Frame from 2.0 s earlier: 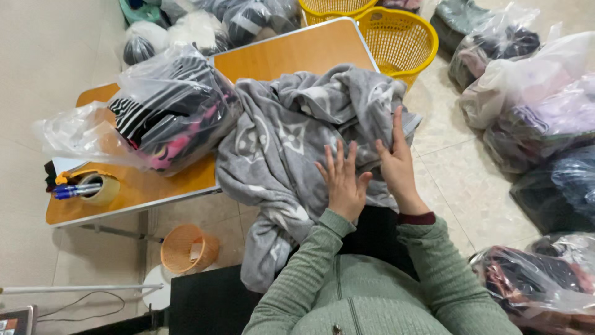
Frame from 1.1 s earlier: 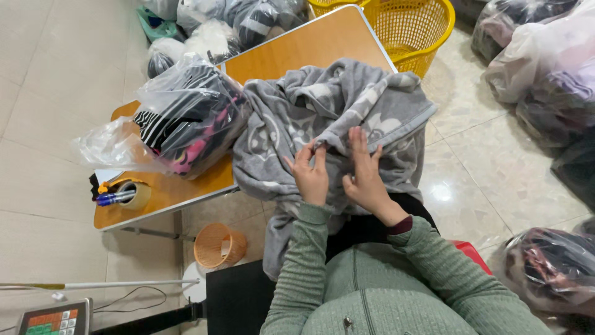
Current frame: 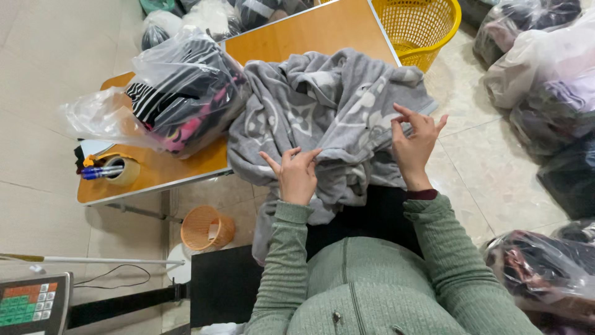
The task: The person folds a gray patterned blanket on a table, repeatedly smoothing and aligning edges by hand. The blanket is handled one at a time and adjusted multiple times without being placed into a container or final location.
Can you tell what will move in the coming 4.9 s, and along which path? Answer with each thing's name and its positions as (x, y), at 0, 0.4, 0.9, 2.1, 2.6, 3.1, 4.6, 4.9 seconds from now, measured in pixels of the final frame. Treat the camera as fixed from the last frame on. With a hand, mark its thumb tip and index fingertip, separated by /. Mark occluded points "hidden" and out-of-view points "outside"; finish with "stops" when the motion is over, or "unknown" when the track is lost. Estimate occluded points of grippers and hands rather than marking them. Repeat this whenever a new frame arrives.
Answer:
gray patterned blanket: (323, 130) (325, 129) (324, 134) (327, 136) (318, 138) (308, 128) (316, 124) (318, 125)
left hand: (314, 162)/(320, 152) (346, 178)/(329, 138) (331, 170)/(336, 160) (346, 163)/(344, 141) (316, 170)/(328, 156) (314, 159)/(312, 152) (318, 154)/(314, 156) (318, 156)/(315, 158)
right hand: (393, 122)/(393, 108) (347, 155)/(353, 128) (361, 164)/(369, 133) (367, 147)/(363, 141) (372, 176)/(383, 132) (337, 160)/(338, 138) (334, 160)/(338, 160) (334, 168)/(340, 166)

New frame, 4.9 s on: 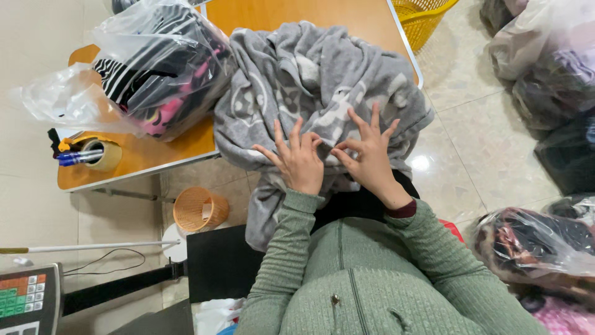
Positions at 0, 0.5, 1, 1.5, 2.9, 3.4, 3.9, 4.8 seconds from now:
left hand: (316, 141)/(313, 143) (317, 139)/(316, 135) (341, 154)/(344, 150) (312, 139)/(314, 142) (343, 115)/(339, 117) (330, 120)/(326, 122) (322, 129)/(321, 131) (329, 129)/(327, 126)
right hand: (333, 155)/(339, 152) (338, 152)/(340, 148) (347, 152)/(346, 157) (346, 101)/(347, 96) (351, 96)/(355, 92) (370, 94)/(379, 94) (416, 83)/(421, 91) (336, 133)/(338, 129)

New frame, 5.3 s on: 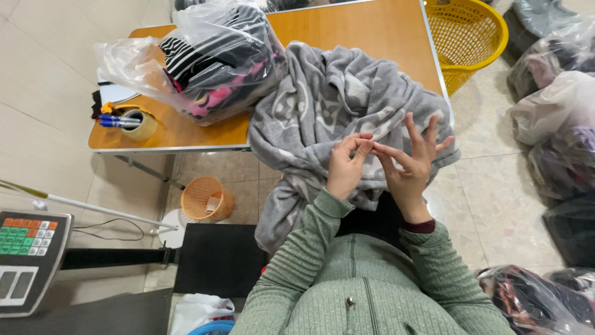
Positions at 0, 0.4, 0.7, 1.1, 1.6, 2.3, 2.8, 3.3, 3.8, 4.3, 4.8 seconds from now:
left hand: (370, 143)/(372, 148) (375, 147)/(382, 147) (381, 151)/(386, 151) (379, 148)/(375, 150) (374, 141)/(376, 151) (385, 149)/(389, 152) (390, 151)/(389, 149) (375, 147)/(379, 150) (378, 146)/(377, 149) (385, 154)/(383, 152) (371, 145)/(374, 151)
right hand: (375, 149)/(376, 146) (381, 150)/(386, 148) (386, 153)/(387, 147) (390, 148)/(394, 136) (381, 159)/(387, 147) (392, 155)/(392, 153) (393, 153)/(394, 153) (381, 160)/(390, 145) (383, 157)/(385, 154) (385, 159)/(391, 158) (389, 151)/(399, 144)

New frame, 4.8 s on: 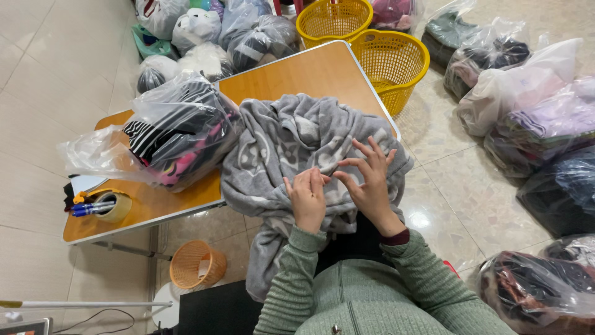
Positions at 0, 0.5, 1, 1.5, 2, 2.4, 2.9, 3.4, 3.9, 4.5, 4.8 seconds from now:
left hand: (318, 172)/(325, 177) (334, 175)/(331, 178) (321, 172)/(326, 181) (329, 176)/(326, 179) (327, 174)/(329, 171) (330, 173)/(332, 176) (327, 173)/(329, 167) (335, 176)/(332, 169) (338, 177)/(332, 168) (260, 193)/(259, 189) (204, 215)/(205, 220)
right hand: (335, 175)/(341, 166) (338, 172)/(334, 167) (332, 177)/(327, 171) (333, 182)/(330, 177) (336, 182)/(329, 170) (337, 180)/(334, 173) (336, 178)/(335, 173) (341, 174)/(339, 172) (339, 175)/(336, 173) (292, 188)/(287, 180) (254, 200)/(250, 190)

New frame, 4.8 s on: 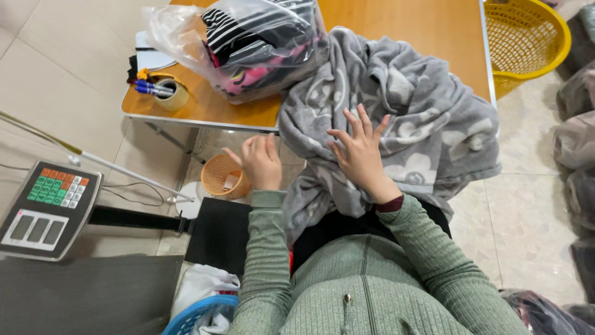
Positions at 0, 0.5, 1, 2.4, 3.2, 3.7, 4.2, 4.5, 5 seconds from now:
gray patterned blanket: (381, 121) (372, 124) (387, 128) (387, 135) (382, 135) (381, 139) (374, 139) (380, 138) (384, 136)
left hand: (271, 138)/(269, 144) (220, 160)/(224, 169) (314, 145)/(307, 143) (427, 196)/(428, 145) (403, 195)/(400, 140) (381, 162)/(392, 151) (328, 153)/(336, 139) (403, 181)/(393, 141) (450, 166)/(447, 139)
right hand: (329, 144)/(330, 132) (364, 149)/(370, 138) (431, 159)/(439, 148) (451, 177)/(448, 167) (462, 183)/(454, 164) (454, 183)/(468, 142) (470, 177)/(469, 164) (495, 170)/(494, 157) (463, 173)/(462, 159)

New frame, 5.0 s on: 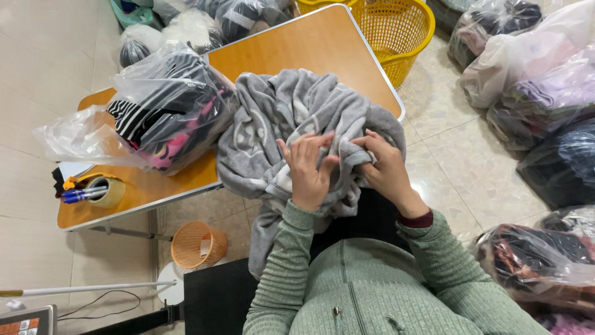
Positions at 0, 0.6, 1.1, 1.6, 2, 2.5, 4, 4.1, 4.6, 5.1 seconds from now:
gray patterned blanket: (305, 147) (309, 149) (303, 152) (304, 150) (300, 153) (295, 152) (312, 162) (313, 162) (297, 155) (295, 157)
left hand: (342, 155)/(331, 135) (305, 147)/(305, 139) (258, 151)/(251, 145) (326, 160)/(323, 156) (238, 153)/(236, 157) (338, 176)/(309, 136) (291, 165)/(284, 147) (318, 172)/(312, 146) (292, 144)/(291, 148) (228, 110)/(226, 117)
right hand: (360, 156)/(352, 145) (345, 170)/(343, 132) (385, 150)/(379, 135) (358, 166)/(348, 148) (371, 171)/(365, 145) (366, 151)/(365, 134) (445, 132)/(444, 125) (422, 143)/(421, 129) (332, 207)/(343, 151) (347, 207)/(350, 200)

